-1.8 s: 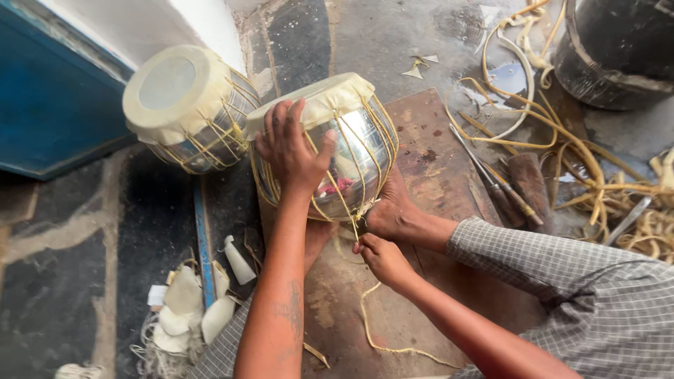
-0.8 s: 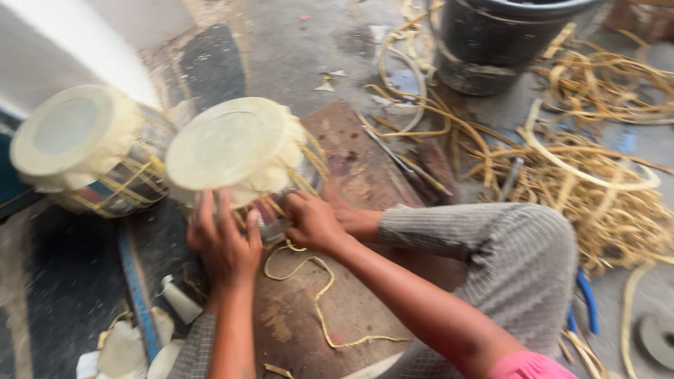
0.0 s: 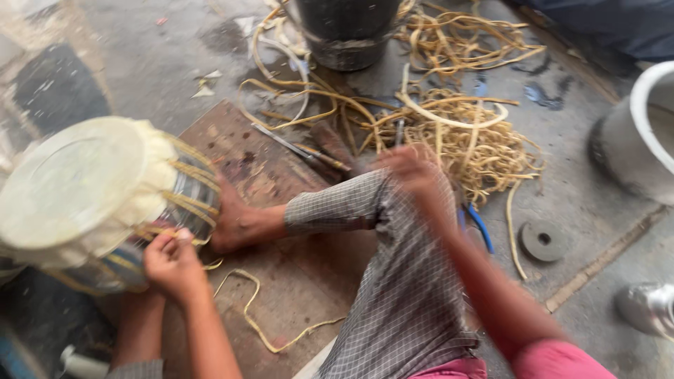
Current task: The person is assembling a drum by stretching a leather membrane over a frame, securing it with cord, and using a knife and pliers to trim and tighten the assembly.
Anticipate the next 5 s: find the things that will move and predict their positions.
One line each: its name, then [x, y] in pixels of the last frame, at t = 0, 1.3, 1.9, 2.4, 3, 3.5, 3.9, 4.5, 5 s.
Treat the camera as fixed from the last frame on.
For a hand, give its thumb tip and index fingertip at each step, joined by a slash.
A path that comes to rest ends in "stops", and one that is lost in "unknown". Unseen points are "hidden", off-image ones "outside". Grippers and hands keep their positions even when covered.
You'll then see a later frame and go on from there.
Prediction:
metal drum with leather head: [105, 205] [116, 198] [122, 200] [139, 198] [140, 196] [124, 200] [123, 211] [127, 210] [124, 229]
blue-handled pliers: [471, 221] [162, 240] [139, 245] [143, 229] [147, 217] [253, 272] [294, 305] stops
yellow lacing cord: [251, 293] [221, 300] [196, 305] [254, 290] [259, 300] [251, 301] [250, 331] [251, 332] [248, 343]
left hand: [184, 233]/[170, 232] [179, 224]/[179, 222] [183, 221]/[181, 224] [185, 208]/[175, 204] [158, 204]/[160, 206] [143, 218]/[151, 218] [49, 279]/[95, 273] [70, 264]/[103, 260] [153, 292]/[30, 325]
right hand: [383, 170]/[386, 163] [239, 242]/[207, 209] [220, 238]/[180, 205] [212, 212]/[171, 188] [194, 211]/[183, 194] [280, 278]/[263, 251] [224, 218]/[228, 217] [213, 223]/[221, 216] [218, 247]/[213, 238]

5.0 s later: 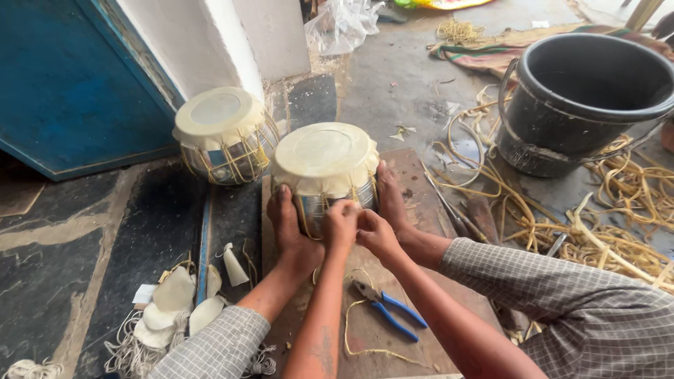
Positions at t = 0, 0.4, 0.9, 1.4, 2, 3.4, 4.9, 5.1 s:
metal drum with leather head: [325, 174] [331, 170] [331, 174] [327, 176] [313, 165] [316, 168] [326, 168] [318, 169]
blue-handled pliers: [384, 305] [384, 305] [389, 304] [378, 256] [339, 185] [372, 293] [388, 299] [388, 299]
yellow lacing cord: [353, 302] [358, 314] [365, 313] [371, 313] [352, 294] [354, 306] [364, 306] [360, 310]
left hand: [329, 219]/[282, 191] [289, 195]/[301, 189] [325, 236]/[290, 196] [280, 178]/[293, 178] [309, 192]/[273, 165] [286, 175]/[275, 157] [325, 209]/[280, 176] [293, 196]/[273, 173]
right hand: [356, 225]/[356, 217] [354, 215]/[360, 209] [383, 309]/[386, 289] [369, 268]/[368, 250] [355, 208]/[348, 177] [383, 305]/[379, 283] [346, 205]/[352, 198] [360, 246]/[361, 243]

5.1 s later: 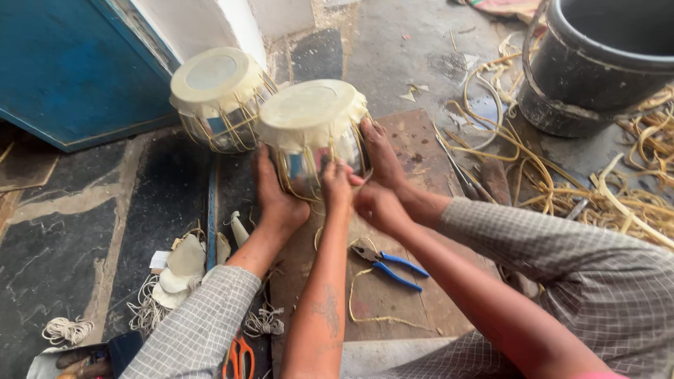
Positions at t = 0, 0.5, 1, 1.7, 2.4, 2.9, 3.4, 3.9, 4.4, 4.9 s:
blue-handled pliers: [386, 264] [384, 253] [358, 195] [322, 146] [338, 155] [381, 259] [381, 259] [381, 259] [381, 259] [388, 254]
yellow lacing cord: [358, 274] [365, 273] [359, 273] [343, 265] [353, 263] [359, 272] [366, 266] [355, 265] stops
left hand: [284, 162]/[265, 140] [318, 181]/[258, 146] [310, 176]/[262, 145] [309, 169]/[255, 136] [318, 163]/[264, 122] [273, 150]/[265, 136] [284, 155]/[270, 139] [261, 149]/[268, 149] [318, 178]/[256, 145] [312, 181]/[253, 148]
right hand: [361, 212]/[362, 210] [386, 258]/[387, 257] [364, 206]/[360, 184] [338, 161]/[338, 153] [360, 175]/[359, 168] [378, 247]/[377, 227] [342, 166]/[349, 161] [342, 212]/[345, 205] [344, 161]/[352, 152] [389, 255]/[390, 242]

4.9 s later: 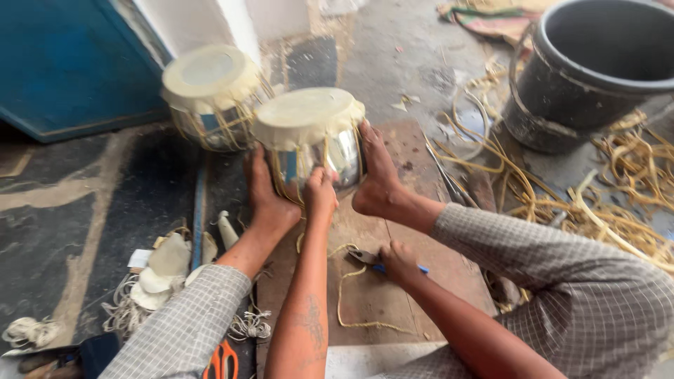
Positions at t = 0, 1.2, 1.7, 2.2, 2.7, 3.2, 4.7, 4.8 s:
metal drum with leather head: [310, 142] [304, 138] [311, 141] [299, 143] [326, 126] [291, 139] [314, 134] [300, 141]
blue-handled pliers: [381, 262] [332, 156] [319, 144] [354, 230] [394, 209] [394, 209] [394, 209] [416, 242]
yellow lacing cord: [350, 274] [346, 271] [353, 280] [351, 273] [370, 253] [357, 263] [367, 261] [359, 269]
left hand: [312, 185]/[258, 149] [305, 175]/[266, 142] [306, 163]/[268, 124] [254, 132]/[273, 129] [283, 123]/[294, 121] [253, 138]/[262, 136] [260, 138]/[279, 129] [248, 146]/[272, 135]
right hand: [381, 264]/[382, 252] [345, 172]/[349, 158] [335, 160]/[335, 165] [367, 237]/[369, 227] [357, 123]/[355, 101] [321, 161]/[333, 148] [350, 213]/[350, 201] [359, 237]/[353, 228]

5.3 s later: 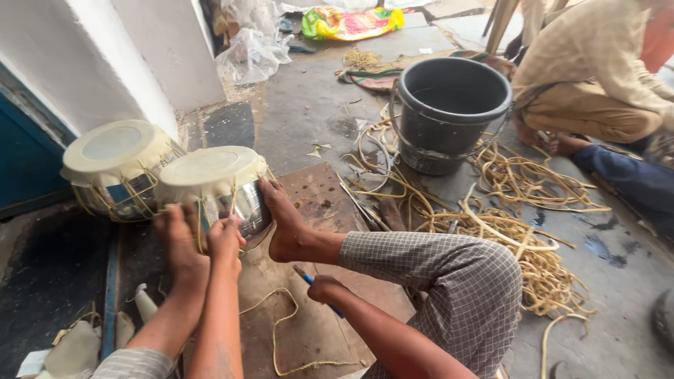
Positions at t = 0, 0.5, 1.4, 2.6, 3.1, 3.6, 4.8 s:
metal drum with leather head: [214, 195] [227, 191] [226, 190] [234, 191] [242, 178] [240, 195] [237, 196]
blue-handled pliers: [316, 287] [258, 237] [251, 204] [284, 251] [316, 311] stops
yellow lacing cord: [290, 311] [284, 314] [259, 305] [275, 307] [281, 299] [282, 309] [289, 320]
left hand: [227, 215]/[231, 219] [192, 205]/[205, 205] [241, 222]/[186, 192] [200, 183]/[208, 179] [207, 182]/[204, 171] [232, 217]/[189, 186] [257, 240]/[254, 245]
right hand: [313, 293]/[317, 293] [291, 262]/[286, 248] [286, 223]/[288, 206] [301, 268]/[298, 251] [306, 231]/[305, 227] [276, 206]/[281, 202] [256, 219]/[271, 207]

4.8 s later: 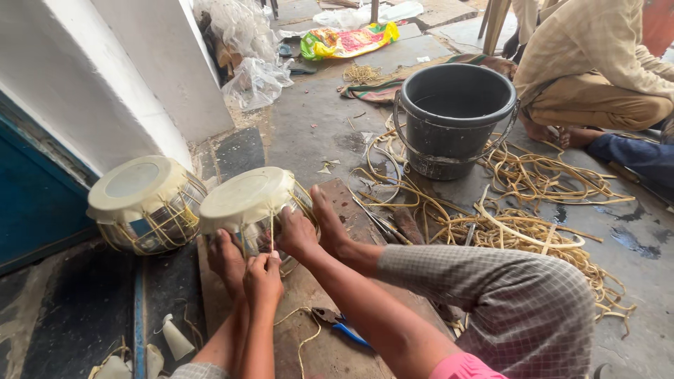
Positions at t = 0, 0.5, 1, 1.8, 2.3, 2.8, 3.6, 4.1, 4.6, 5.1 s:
metal drum with leather head: [253, 211] [249, 205] [244, 209] [236, 208] [235, 208] [234, 201] [244, 207] [242, 206] [247, 208] [245, 217]
blue-handled pliers: [342, 327] [342, 327] [331, 316] [280, 237] [270, 219] [270, 215] [339, 325] stops
yellow lacing cord: [314, 332] [313, 324] [307, 321] [292, 323] [289, 321] [290, 315] [305, 322] [301, 319] [306, 322] [306, 336]
left hand: [275, 252]/[273, 258] [250, 230]/[261, 232] [198, 221]/[209, 209] [241, 243]/[186, 216] [239, 242]/[185, 214] [242, 234]/[183, 202] [248, 240]/[188, 204] [241, 235]/[185, 206] [236, 240]/[188, 212] [275, 248]/[275, 254]
right hand: [273, 232]/[287, 219] [316, 301]/[308, 282] [340, 334]/[343, 318] [293, 254]/[292, 231] [278, 230]/[280, 215] [283, 229]/[286, 233] [293, 223]/[295, 216] [287, 223]/[291, 221] [296, 280]/[295, 266] [292, 241]/[293, 227]

